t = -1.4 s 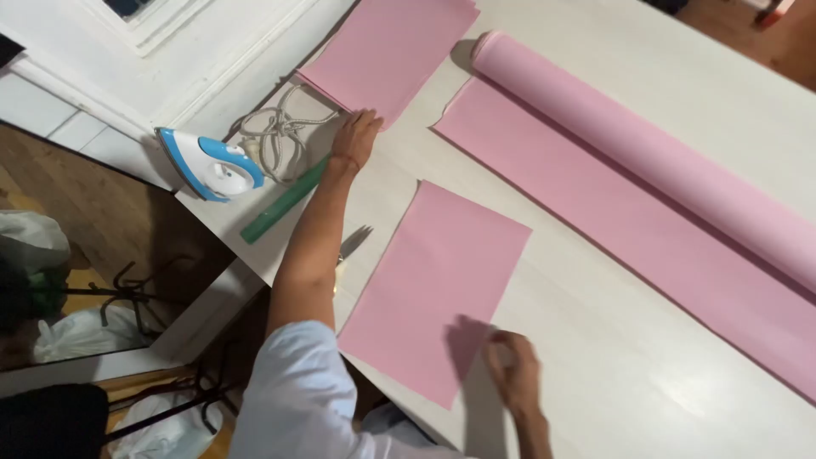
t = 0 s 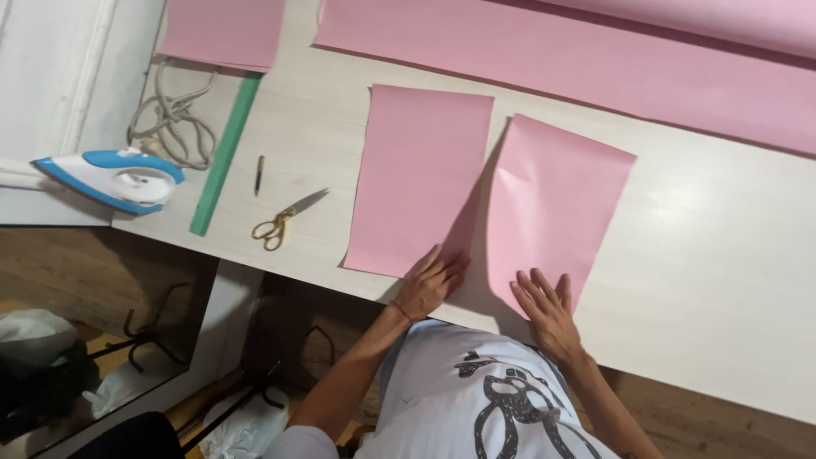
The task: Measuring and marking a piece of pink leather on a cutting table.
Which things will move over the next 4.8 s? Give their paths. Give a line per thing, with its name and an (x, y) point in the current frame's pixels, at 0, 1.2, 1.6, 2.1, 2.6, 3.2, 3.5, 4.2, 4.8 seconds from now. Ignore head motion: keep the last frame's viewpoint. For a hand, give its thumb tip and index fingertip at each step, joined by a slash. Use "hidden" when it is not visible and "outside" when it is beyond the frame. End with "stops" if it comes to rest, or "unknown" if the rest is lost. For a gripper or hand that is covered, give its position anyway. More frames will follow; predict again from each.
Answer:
pink leather sheet: (418, 179) (418, 179) (418, 179) (418, 179) (418, 179) (418, 179) (418, 179) (428, 204) (458, 229)
pink leather sheet: (556, 214) (535, 229) (534, 232) (537, 229) (536, 226) (547, 250) (546, 247) (591, 221) (471, 185)
left hand: (450, 277)/(454, 275) (473, 244)/(476, 199) (487, 205)/(490, 156) (487, 199)/(489, 144) (488, 196)/(489, 144) (477, 169)/(481, 137) (475, 169)/(481, 140) (437, 325)/(451, 273) (435, 272)/(463, 261)
right hand: (532, 314)/(515, 281) (495, 319)/(510, 278) (496, 324)/(513, 280) (497, 320)/(516, 274) (497, 319)/(516, 271) (519, 270)/(525, 241) (539, 301)/(539, 257) (568, 292)/(594, 253) (522, 263)/(519, 243)

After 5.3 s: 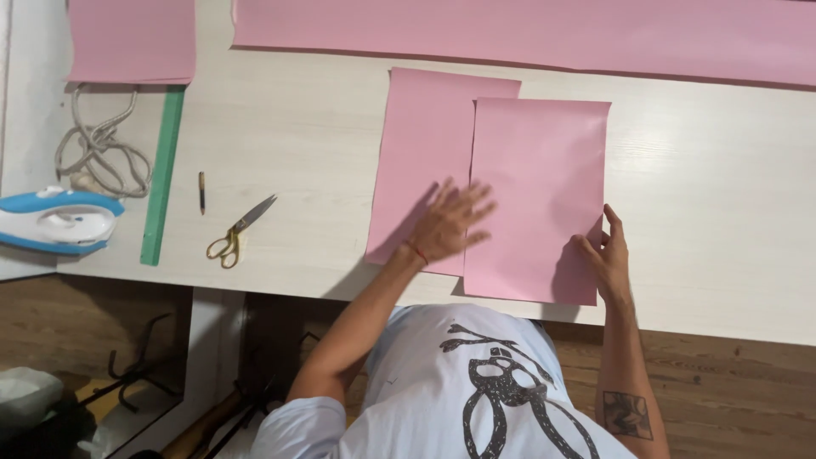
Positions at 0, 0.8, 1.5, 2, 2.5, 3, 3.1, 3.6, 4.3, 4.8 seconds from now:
pink leather sheet: (431, 168) (431, 185) (430, 179) (435, 176) (436, 180) (433, 186) (433, 186) (434, 189) (457, 196) (504, 207)
pink leather sheet: (537, 200) (560, 200) (567, 195) (563, 188) (557, 192) (555, 198) (558, 198) (558, 198) (590, 176) (591, 107)
left hand: (489, 237)/(496, 202) (464, 220)/(460, 174) (469, 299)/(486, 248) (464, 269)/(483, 251) (490, 259)/(494, 213) (501, 180)/(503, 124) (502, 179)/(504, 122) (497, 120)/(496, 90) (524, 127)/(523, 117) (599, 170)/(601, 161)
right hand: (575, 237)/(607, 209) (597, 241)/(632, 212) (602, 240)/(641, 207) (535, 245)/(562, 208) (518, 247)/(540, 205) (474, 269)/(492, 220) (472, 270)/(491, 220) (482, 259)/(496, 225) (500, 230)/(538, 201) (547, 181)/(566, 168)

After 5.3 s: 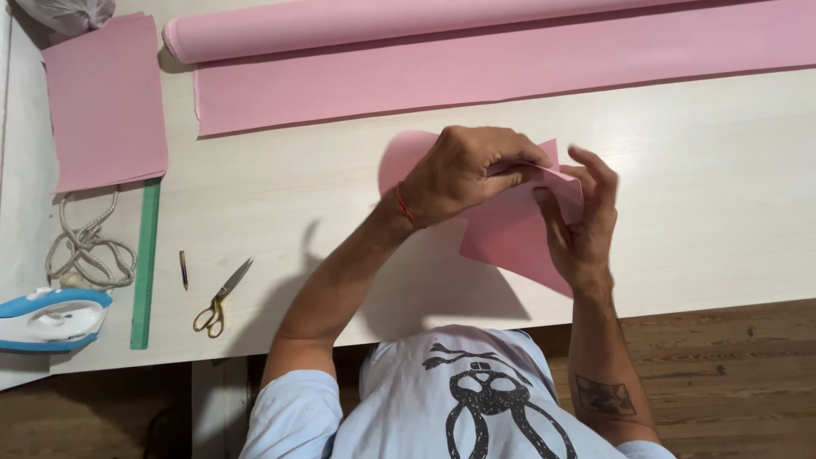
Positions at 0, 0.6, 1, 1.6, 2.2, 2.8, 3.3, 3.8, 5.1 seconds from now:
pink leather sheet: (507, 227) (509, 251) (502, 249) (406, 156) (443, 212) (449, 245) (449, 251) (449, 253) (449, 201)
pink leather sheet: (414, 159) (414, 173) (434, 163) (465, 148) hidden hidden hidden hidden (448, 172)
left hand: (536, 179)/(543, 161) (540, 207)/(559, 176) (496, 182)/(506, 171) (315, 123)/(310, 117) (294, 148)/(289, 141) (365, 204)/(358, 199) (363, 208)/(355, 198) (364, 210)/(354, 197) (324, 190)/(324, 190)
right hand: (541, 185)/(567, 158) (549, 208)/(554, 200) (538, 211)/(565, 184) (548, 215)/(540, 198) (589, 184)/(621, 149) (526, 194)/(534, 199) (531, 214)/(534, 212) (534, 220)/(537, 215) (573, 176)/(589, 178)

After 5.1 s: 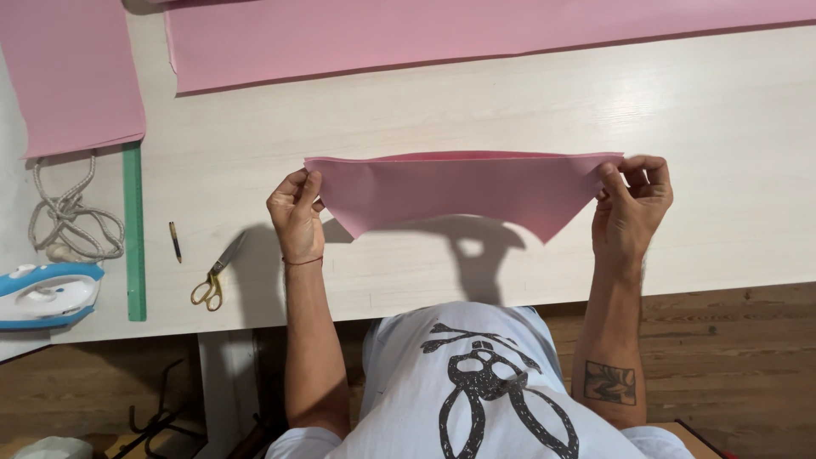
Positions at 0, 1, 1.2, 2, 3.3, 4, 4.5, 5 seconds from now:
pink leather sheet: (459, 189) (465, 196) (468, 201) (470, 204) (411, 180) (413, 182) stops
left hand: (314, 175)/(315, 173) (316, 172)/(319, 172) (321, 172)/(324, 169) (330, 170)/(332, 168) (419, 103)/(401, 80) (380, 201)/(353, 169) stops
right hand: (607, 164)/(625, 168) (628, 164)/(629, 167) (628, 161)/(625, 165) (626, 159)/(622, 162) (483, 238)/(495, 221) (490, 199)/(503, 192) (486, 199)/(498, 191) (486, 199)/(495, 190)

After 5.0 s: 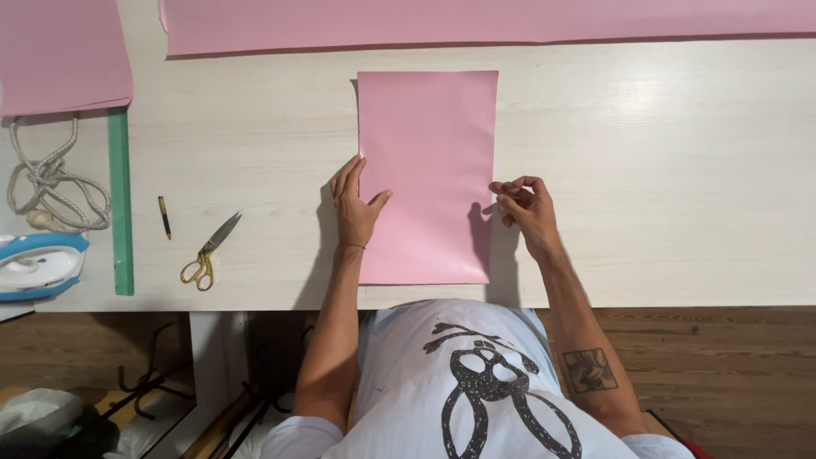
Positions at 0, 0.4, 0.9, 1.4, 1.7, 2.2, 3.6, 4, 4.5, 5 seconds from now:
green plastic ruler: (121, 196) (121, 196) (121, 196) (132, 174) (133, 193) (142, 181) (473, 169) (570, 86) (508, 167) (513, 179)
left hand: (391, 195)/(364, 160) (345, 193)/(316, 169) (185, 244)/(162, 237) (148, 254)/(118, 245) (157, 263)/(130, 257) (135, 269)/(137, 274) (382, 174)/(363, 140) (407, 189)/(397, 161) (385, 175)/(365, 156) (391, 188)/(370, 174)
right hand: (503, 196)/(513, 187) (524, 193)/(530, 186) (520, 187)/(523, 186) (514, 209)/(513, 190) (502, 215)/(501, 190) (500, 207)/(504, 187) (491, 187)/(491, 160) (510, 153)/(518, 147) (550, 161)/(560, 154) (555, 177)/(573, 172)

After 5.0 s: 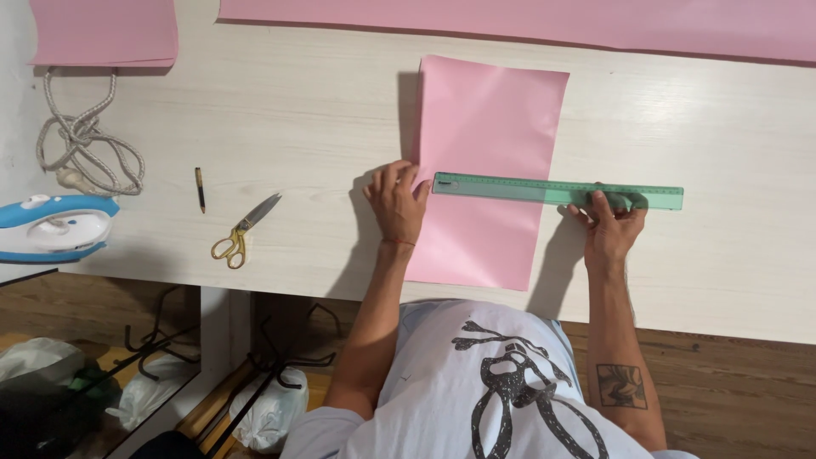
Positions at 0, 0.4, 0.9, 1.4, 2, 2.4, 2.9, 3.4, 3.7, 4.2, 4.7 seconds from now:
green plastic ruler: (557, 191) (556, 191) (554, 192) (552, 191) (529, 176) (526, 178) (523, 179) (520, 179) stops
left hand: (430, 186)/(412, 170) (431, 185)/(408, 152) (437, 185)/(443, 170) (425, 182)/(417, 157) (417, 184)/(404, 161) stops
right hand: (600, 194)/(618, 191) (599, 194)/(618, 191) (597, 193)/(615, 191) (596, 193)/(615, 190) (573, 179)/(617, 176) (572, 181)/(613, 180) (592, 188)/(637, 182) (581, 192)/(629, 184) (582, 192)/(629, 184) (582, 191)/(629, 183) (555, 203)/(562, 186)

